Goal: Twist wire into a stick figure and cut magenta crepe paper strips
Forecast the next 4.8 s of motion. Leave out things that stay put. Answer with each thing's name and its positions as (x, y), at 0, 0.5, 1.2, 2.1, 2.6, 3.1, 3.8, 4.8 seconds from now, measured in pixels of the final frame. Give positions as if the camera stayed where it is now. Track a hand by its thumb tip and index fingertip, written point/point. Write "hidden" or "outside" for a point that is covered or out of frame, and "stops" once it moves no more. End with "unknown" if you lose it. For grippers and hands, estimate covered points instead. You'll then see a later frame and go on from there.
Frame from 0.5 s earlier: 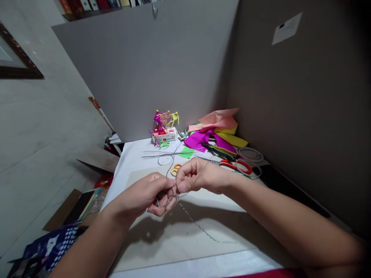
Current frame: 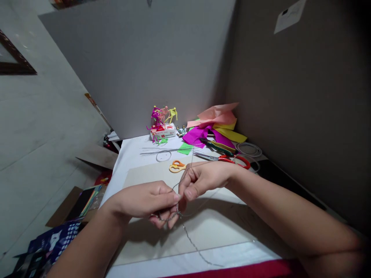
twisted silver wire stick figure: (178, 208) (170, 199) (169, 174) (163, 162) (161, 162) (162, 166) (176, 190) (168, 172)
left hand: (184, 197)/(165, 225) (178, 190)/(166, 213) (173, 172)/(169, 188) (160, 157)/(164, 163) (157, 156)/(160, 172) (162, 155)/(162, 178) (180, 180)/(171, 205) (175, 171)/(173, 186)
right hand: (185, 203)/(182, 210) (175, 205)/(179, 201) (176, 179)/(174, 181) (168, 164)/(169, 166) (166, 172)/(160, 157) (168, 172)/(161, 161) (183, 193)/(182, 192) (179, 171)/(182, 177)

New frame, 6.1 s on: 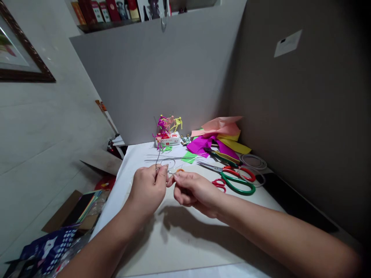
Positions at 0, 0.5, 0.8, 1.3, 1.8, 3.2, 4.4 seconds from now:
twisted silver wire stick figure: (170, 173) (167, 169) (169, 175) (171, 181) (177, 184) (172, 174) (174, 191)
left hand: (167, 167)/(167, 185) (166, 165)/(166, 184) (169, 167)/(168, 191) (174, 172)/(169, 195) (179, 177)/(173, 204) (173, 169)/(170, 190) (181, 189)/(171, 202)
right hand: (174, 175)/(170, 185) (174, 178)/(167, 171) (173, 183)/(171, 174) (179, 183)/(173, 181) (188, 182)/(177, 185) (185, 179)/(176, 182) (175, 196)/(178, 199)

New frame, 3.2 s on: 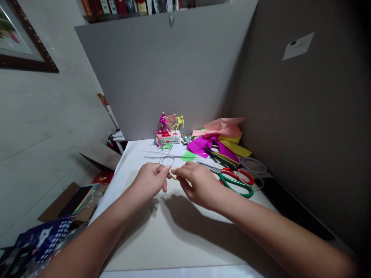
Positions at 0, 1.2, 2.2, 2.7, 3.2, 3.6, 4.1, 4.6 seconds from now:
twisted silver wire stick figure: (170, 171) (171, 189) (169, 178) (180, 181) (190, 190) (193, 194) (184, 213) (181, 190)
left hand: (172, 166)/(168, 188) (180, 187)/(169, 199) (170, 180)/(175, 192) (187, 185)/(187, 194) (195, 190)/(194, 198) (194, 198)/(193, 209) (197, 207)/(189, 220) (183, 180)/(184, 194)
right hand: (184, 178)/(175, 180) (173, 193)/(176, 197) (172, 180)/(175, 184) (198, 182)/(188, 175) (196, 178)/(195, 182) (192, 183)/(187, 175) (182, 200)/(174, 205) (189, 189)/(189, 196)

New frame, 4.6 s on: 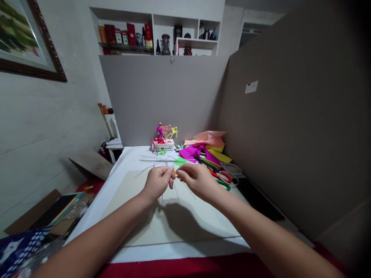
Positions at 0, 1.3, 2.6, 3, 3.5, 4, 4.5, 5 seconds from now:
twisted silver wire stick figure: (173, 175) (180, 186) (178, 187) (180, 187) (176, 185) (179, 188) (179, 193) (176, 187)
left hand: (174, 168)/(174, 180) (178, 183)/(180, 192) (177, 183)/(177, 196) (179, 182)/(178, 197) (177, 181)/(179, 193) (177, 186)/(178, 199) (180, 194)/(174, 202) (182, 185)/(175, 195)
right hand: (178, 171)/(178, 177) (184, 187)/(183, 189) (188, 189)/(184, 192) (184, 191)/(184, 192) (183, 187)/(181, 194) (185, 191)/(183, 196) (183, 198)/(186, 199) (184, 190)/(182, 192)

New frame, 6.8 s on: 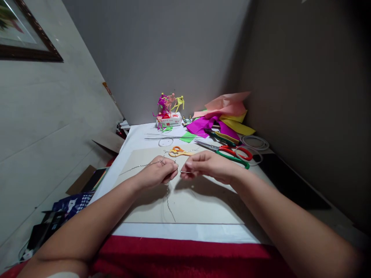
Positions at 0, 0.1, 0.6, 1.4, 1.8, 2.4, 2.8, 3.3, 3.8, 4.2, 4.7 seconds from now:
left hand: (178, 166)/(170, 179) (179, 166)/(170, 180) (180, 164)/(167, 187) (176, 155)/(169, 173) (178, 164)/(167, 182) (177, 156)/(170, 173) (179, 160)/(168, 177) (177, 164)/(166, 182) (180, 159)/(170, 176) (176, 159)/(167, 177) (176, 156)/(173, 172)
right hand: (185, 164)/(182, 172) (186, 173)/(179, 182) (185, 189)/(186, 186) (182, 166)/(185, 174) (187, 179)/(179, 178) (183, 168)/(186, 177) (193, 172)/(188, 178) (194, 179)/(180, 190) (182, 174)/(187, 178) (184, 173)/(180, 178) (179, 169)/(180, 173)

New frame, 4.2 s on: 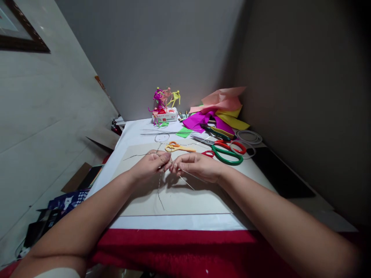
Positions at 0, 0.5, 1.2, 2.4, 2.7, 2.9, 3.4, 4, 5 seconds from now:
twisted silver wire stick figure: (168, 162) (167, 158) (164, 155) (166, 155) (161, 155) (165, 159) (168, 157) (165, 158) (160, 159)
left hand: (172, 153)/(163, 171) (172, 150)/(169, 166) (168, 145)/(162, 162) (172, 149)/(162, 163) (167, 146)/(154, 163) (171, 152)/(159, 170) (175, 149)/(173, 165) (168, 150)/(166, 170) (165, 154)/(162, 173)
right hand: (179, 166)/(176, 171) (174, 163)/(176, 167) (178, 157)/(169, 161) (180, 161)/(182, 167) (177, 158)/(170, 168) (181, 165)/(178, 175) (181, 162)/(181, 165) (176, 159)/(175, 172) (174, 169)/(177, 177)

